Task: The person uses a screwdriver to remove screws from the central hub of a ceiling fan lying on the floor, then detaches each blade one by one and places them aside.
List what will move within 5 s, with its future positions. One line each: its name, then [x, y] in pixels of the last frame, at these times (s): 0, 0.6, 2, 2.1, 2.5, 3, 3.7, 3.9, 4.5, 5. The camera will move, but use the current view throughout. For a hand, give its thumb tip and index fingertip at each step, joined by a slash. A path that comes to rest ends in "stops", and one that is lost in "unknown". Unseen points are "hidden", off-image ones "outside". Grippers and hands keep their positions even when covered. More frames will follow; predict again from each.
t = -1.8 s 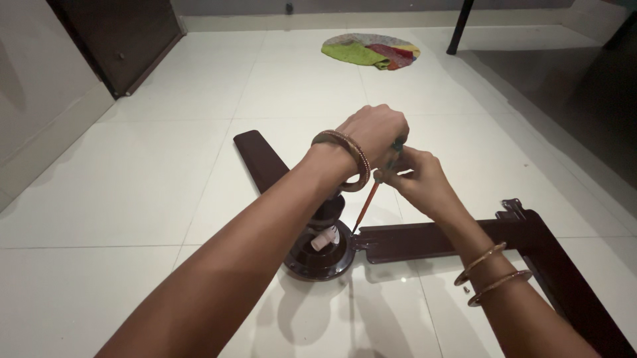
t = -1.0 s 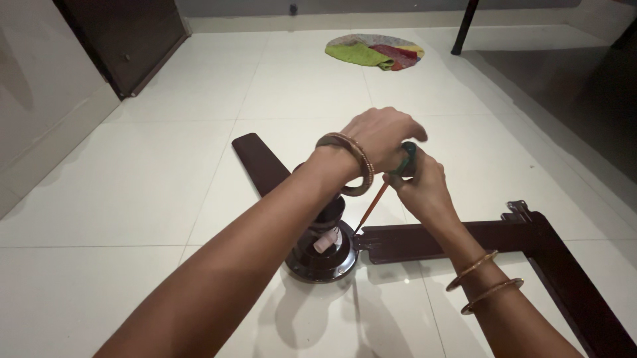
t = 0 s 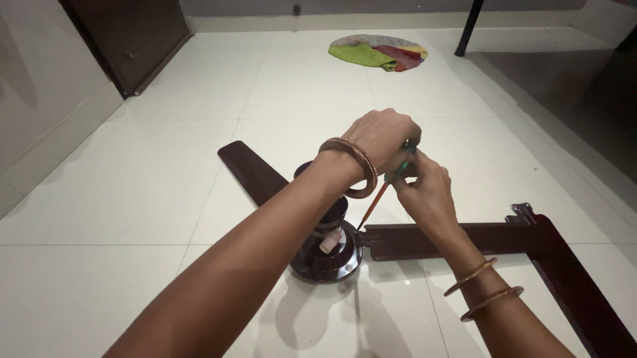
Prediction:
green-handled screwdriver with orange shaft: [386, 184] [389, 185] [390, 184] [391, 183] [394, 185] [459, 220] [473, 324] [467, 324] [414, 292] [414, 292]
dark brown ceiling fan hub with downrod: [326, 250] [326, 250] [326, 250] [326, 250] [326, 250] [326, 250] [332, 236] [331, 240] [329, 237] [326, 233]
left hand: [406, 156]/[408, 147] [415, 167]/[427, 140] [415, 158]/[415, 147] [416, 160]/[410, 147] [427, 158]/[402, 150] [388, 193]/[386, 185] [337, 286]/[345, 266] [330, 291]/[338, 267] [329, 288]/[337, 264] [317, 280]/[326, 268]
right hand: [393, 172]/[395, 165] [392, 174]/[398, 170] [398, 175]/[403, 160] [395, 176]/[398, 167] [394, 177]/[400, 168] [440, 209]/[437, 192] [423, 301]/[423, 299] [421, 305]/[423, 303] [368, 226]/[366, 222] [360, 223]/[360, 225]

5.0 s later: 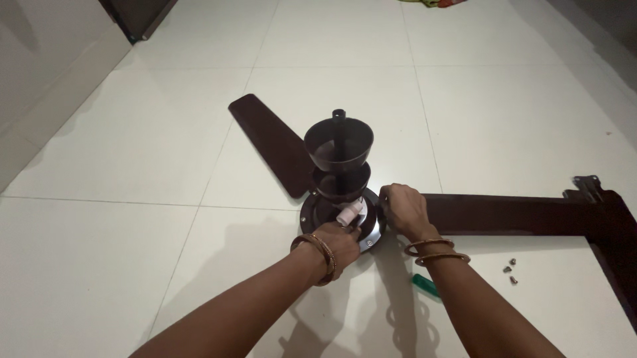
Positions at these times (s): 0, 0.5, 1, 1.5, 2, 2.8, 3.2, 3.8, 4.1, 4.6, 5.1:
small metal screw: [382, 202] [382, 204] [383, 207] [384, 208] [381, 208] [380, 207] [381, 207] [385, 207] [382, 207] [431, 219] [512, 276]
left hand: [329, 266]/[340, 252] [324, 266]/[331, 257] [327, 272]/[332, 262] [329, 270]/[332, 263] [331, 268]/[332, 264] [333, 269]/[334, 265] [335, 270]/[335, 265] [337, 269]/[334, 265] [335, 269]/[334, 265] [344, 270]/[340, 263] [373, 280]/[370, 268]
right hand: [383, 201]/[383, 203] [392, 209]/[380, 203] [391, 215]/[382, 210] [383, 212]/[386, 209] [383, 213]/[382, 213] [385, 214]/[382, 213] [386, 216]/[381, 212] [386, 212]/[385, 214] [385, 214]/[384, 216] [432, 223]/[432, 218] [517, 288]/[515, 281]

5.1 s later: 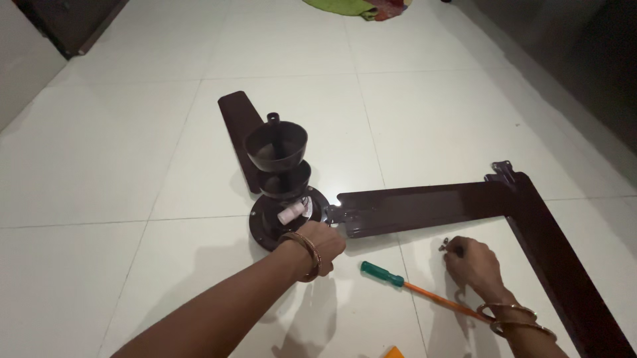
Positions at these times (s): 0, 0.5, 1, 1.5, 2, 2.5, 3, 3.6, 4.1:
dark brown fan blade: [423, 206] [426, 205] [434, 205] [491, 184] [554, 232] [557, 231] [563, 231] [538, 238] [538, 238]
small metal screw: [447, 250] [440, 253] [433, 257] stops
left hand: [323, 267]/[320, 257] [343, 232]/[338, 231] [367, 213]/[361, 201] [421, 205]/[410, 199] [507, 232]/[499, 234] [498, 244]/[494, 240] [490, 255]/[484, 234] [346, 283]/[347, 258] [237, 293]/[233, 276]
right hand: [451, 259]/[450, 254] [411, 228]/[409, 231] [402, 223]/[401, 219] [487, 215]/[484, 212] [570, 250]/[570, 251] [561, 258]/[566, 256] [558, 244]/[561, 239] [409, 238]/[410, 228] [341, 252]/[347, 243]

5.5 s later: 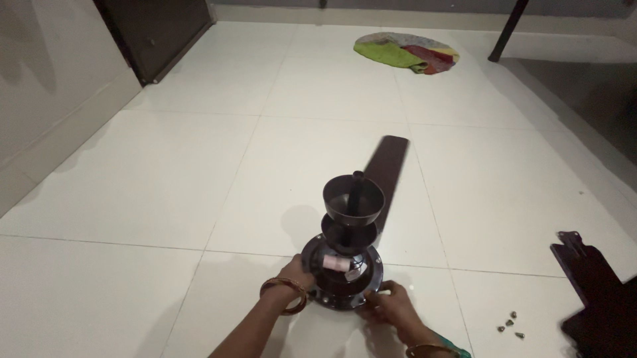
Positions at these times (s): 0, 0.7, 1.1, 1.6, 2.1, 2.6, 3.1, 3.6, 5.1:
green-handled screwdriver with orange shaft: [460, 351] [460, 351] [460, 351] [460, 351] [467, 357] [485, 343] [518, 305] [459, 228] [428, 224]
dark brown ceiling fan hub with downrod: [342, 268] [336, 263] [336, 265] [338, 266] [352, 291] stops
left hand: [318, 277]/[305, 262] [318, 286]/[305, 246] [316, 287]/[301, 243] [312, 288]/[303, 253] [315, 311]/[311, 303] [375, 320]/[369, 306] [505, 279]/[484, 248] [420, 205]/[424, 196] [437, 196]/[436, 182]
right hand: [368, 290]/[373, 292] [391, 291]/[385, 290] [420, 274]/[414, 282] [418, 281]/[410, 291] outside/[458, 348] [478, 350]/[472, 329] [518, 295]/[523, 261] [466, 202]/[470, 202] [431, 207]/[437, 205]

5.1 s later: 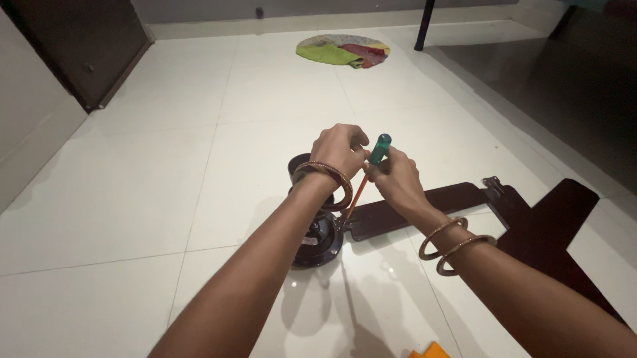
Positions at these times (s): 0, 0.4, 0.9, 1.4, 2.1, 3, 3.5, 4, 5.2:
green-handled screwdriver with orange shaft: [365, 179] [367, 175] [364, 178] [360, 185] [352, 186] [360, 182] [356, 177] [357, 177] [356, 182]
left hand: [366, 153]/[365, 143] [365, 153]/[364, 144] [373, 147]/[367, 128] [375, 147]/[369, 144] [374, 154]/[369, 141] [284, 145]/[279, 130] [325, 258]/[284, 233] [320, 256]/[279, 236] [319, 257]/[282, 236]
right hand: [365, 164]/[370, 163] [366, 164]/[372, 161] [364, 164]/[367, 162] [365, 179]/[369, 178] [364, 177]/[361, 168] [359, 172]/[363, 157] [354, 166]/[359, 165] [356, 166]/[359, 163] [360, 178]/[349, 172]

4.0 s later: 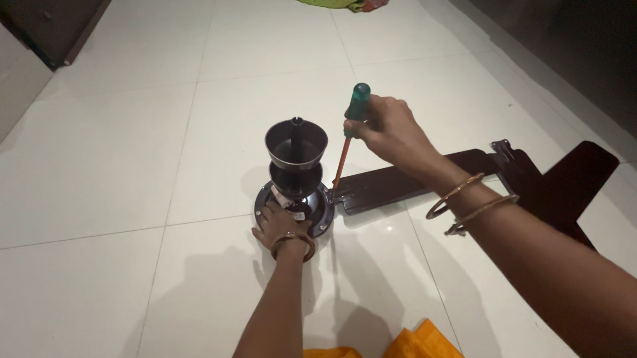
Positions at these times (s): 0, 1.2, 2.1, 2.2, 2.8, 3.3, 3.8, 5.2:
left hand: [311, 224]/[267, 203] [309, 226]/[269, 204] [274, 204]/[267, 212] [284, 169]/[278, 173] [357, 100]/[358, 89] [375, 98]/[353, 84] [373, 96]/[361, 85] [370, 95]/[374, 88]
right hand: [348, 126]/[351, 122] [352, 140]/[339, 133] [346, 127]/[361, 101] [346, 128]/[358, 104] [352, 126]/[347, 115] [350, 117]/[359, 109] [354, 122]/[356, 107] [368, 118]/[362, 105]

